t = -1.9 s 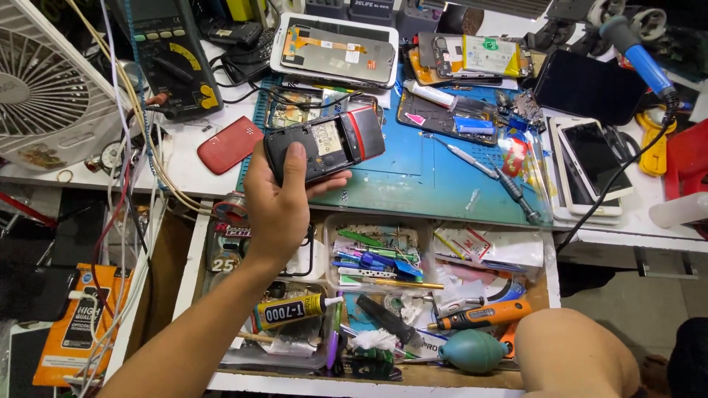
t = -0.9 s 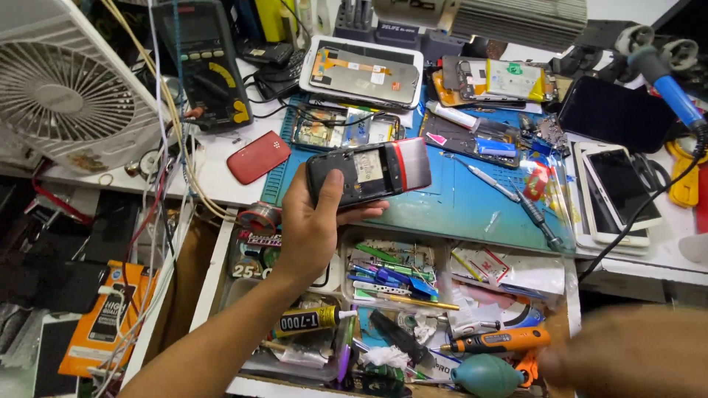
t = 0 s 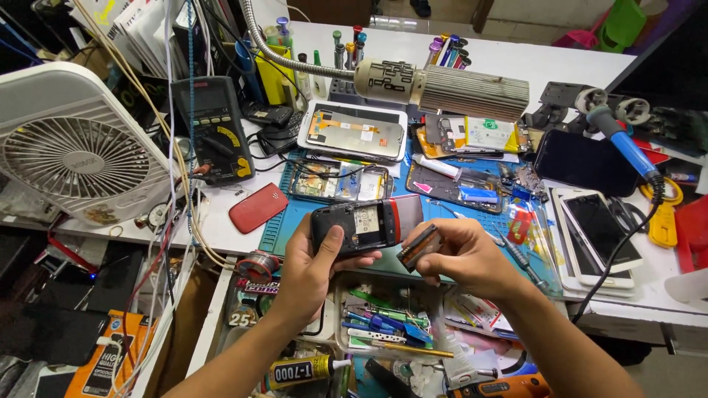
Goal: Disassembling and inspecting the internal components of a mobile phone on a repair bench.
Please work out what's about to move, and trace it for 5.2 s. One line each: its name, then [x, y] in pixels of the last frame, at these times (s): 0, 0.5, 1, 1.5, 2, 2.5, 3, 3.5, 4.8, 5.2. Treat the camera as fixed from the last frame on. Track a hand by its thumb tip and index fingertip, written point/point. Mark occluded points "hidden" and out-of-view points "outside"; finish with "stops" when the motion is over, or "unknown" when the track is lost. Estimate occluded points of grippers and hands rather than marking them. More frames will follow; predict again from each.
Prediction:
black and red slider phone: [366, 226] [377, 240] [380, 242] [382, 248] [378, 241] [378, 242] [387, 231] [419, 264] [409, 276] [397, 261]
gray battery with orange stripe: [420, 248] [403, 241] [406, 243] [401, 249] [431, 227] [427, 228] [462, 198] [451, 217] [433, 222] [458, 211]
left hand: [335, 227]/[344, 228] [368, 248]/[362, 239] [373, 253]/[368, 243] [379, 259]/[374, 249] [354, 241]/[352, 226] [352, 237]/[354, 228] [372, 263]/[359, 244] [378, 293]/[386, 275] [403, 290]/[407, 270] [381, 256]/[395, 247]
right hand: [415, 263]/[404, 245] [406, 243]/[415, 227] [409, 247]/[411, 234] [405, 254]/[412, 247] [439, 223]/[445, 219] [436, 223]/[444, 213] [468, 199]/[464, 180] [456, 209]/[452, 198] [442, 221]/[436, 210] [478, 208]/[473, 190]

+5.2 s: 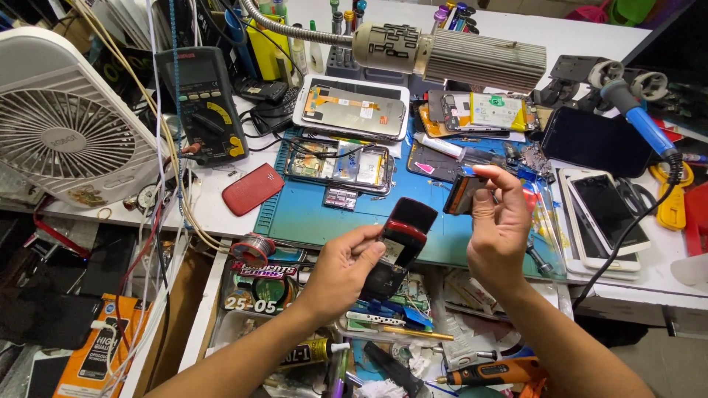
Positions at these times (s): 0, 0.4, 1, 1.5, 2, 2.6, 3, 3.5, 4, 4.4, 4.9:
black and red slider phone: [398, 245] [385, 233] [388, 227] [397, 227] [390, 236] [399, 229] [381, 227] stops
gray battery with orange stripe: [462, 193] [409, 227] [409, 225] [435, 218] [440, 219] [446, 221] [450, 222] [418, 251] [393, 230] [388, 229] [379, 231]
left hand: [381, 241]/[396, 231] [363, 229]/[384, 209] [394, 261]/[388, 206] [398, 270]/[398, 215] [388, 252]/[394, 225] [390, 257]/[398, 230] [357, 224]/[379, 207] [361, 228]/[384, 209] [368, 232]/[385, 208] [368, 234]/[383, 209] [375, 242]/[380, 219]
right hand: [484, 191]/[480, 172] [427, 218]/[418, 195] [419, 228]/[412, 220] [442, 218]/[440, 207] [405, 240]/[393, 217] [411, 235]/[399, 230] [434, 218]/[414, 200] [412, 244]/[406, 232] [416, 230]/[400, 214] [400, 235]/[398, 218] [391, 244]/[391, 219]

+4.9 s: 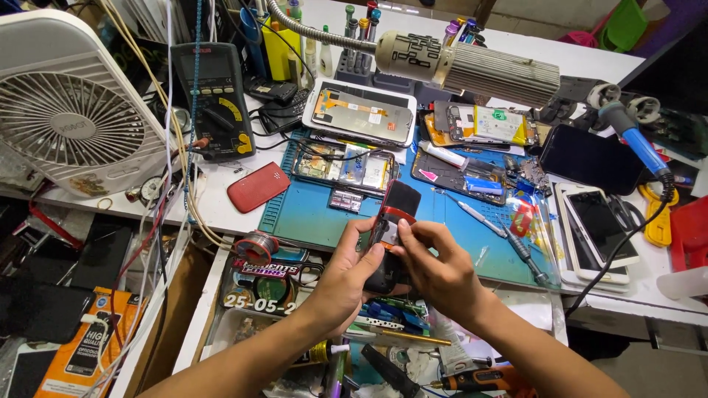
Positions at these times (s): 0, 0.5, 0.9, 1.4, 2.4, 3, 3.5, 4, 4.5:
black and red slider phone: [391, 233] [388, 239] [388, 251] [388, 249] [383, 245] [388, 247] [382, 246] stops
gray battery with orange stripe: [388, 235] [389, 244] [386, 255] [385, 254] [391, 257] [395, 252] [386, 245] stops
left hand: [383, 246]/[388, 225] [375, 240]/[377, 233] [377, 235]/[388, 242] [367, 231]/[387, 235] [374, 237]/[387, 208] [377, 237]/[393, 211] [364, 228]/[382, 208] [367, 231]/[384, 213] [363, 231]/[383, 214]
right hand: [399, 249]/[401, 224] [402, 253]/[417, 221] [406, 252]/[403, 273] [410, 252]/[392, 260] [397, 261]/[405, 248] [403, 255]/[403, 248] [401, 261]/[391, 233] [396, 268]/[390, 241] [395, 263]/[392, 236]

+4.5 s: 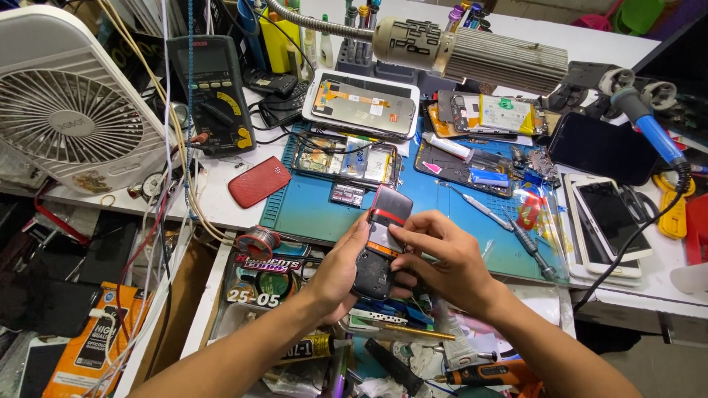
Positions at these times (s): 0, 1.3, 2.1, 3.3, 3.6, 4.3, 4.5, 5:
black and red slider phone: [383, 242] [384, 244] [385, 247] [388, 244] [391, 249] [392, 252] [392, 251] [405, 237]
gray battery with orange stripe: [384, 240] [387, 243] [391, 247] [389, 246] [389, 252] [397, 252] [397, 250] hidden
left hand: [363, 224]/[384, 206] [370, 224]/[386, 203] [373, 226]/[393, 207] [378, 231]/[400, 220] [384, 238]/[407, 231] [382, 232]/[410, 225] [382, 232]/[410, 223] [372, 219]/[374, 207]
right hand: [396, 256]/[393, 228] [395, 248]/[400, 231] [398, 251]/[402, 244] [405, 239]/[413, 206] [396, 243]/[394, 248] [372, 306]/[395, 238] [375, 303]/[399, 234] [440, 304]/[400, 207]

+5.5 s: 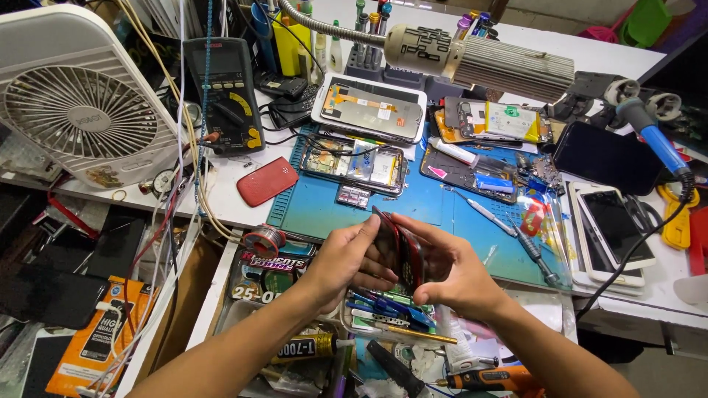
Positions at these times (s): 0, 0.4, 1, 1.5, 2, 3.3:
black and red slider phone: [403, 252] [391, 271] [369, 266] [368, 255] [369, 265] [358, 240]
red phone back cover: [267, 181] [267, 181] [267, 181] [267, 181] [247, 195] [446, 246]
left hand: [376, 217]/[397, 241] [373, 219]/[386, 211] [363, 211]/[375, 193] [344, 199]/[383, 216] [343, 205]/[372, 231] [390, 242]/[382, 237]
right hand: [414, 315]/[394, 218] [401, 337]/[386, 239] [369, 326]/[364, 241] [287, 198]/[291, 192] [246, 196]/[253, 158] [450, 228]/[451, 204]

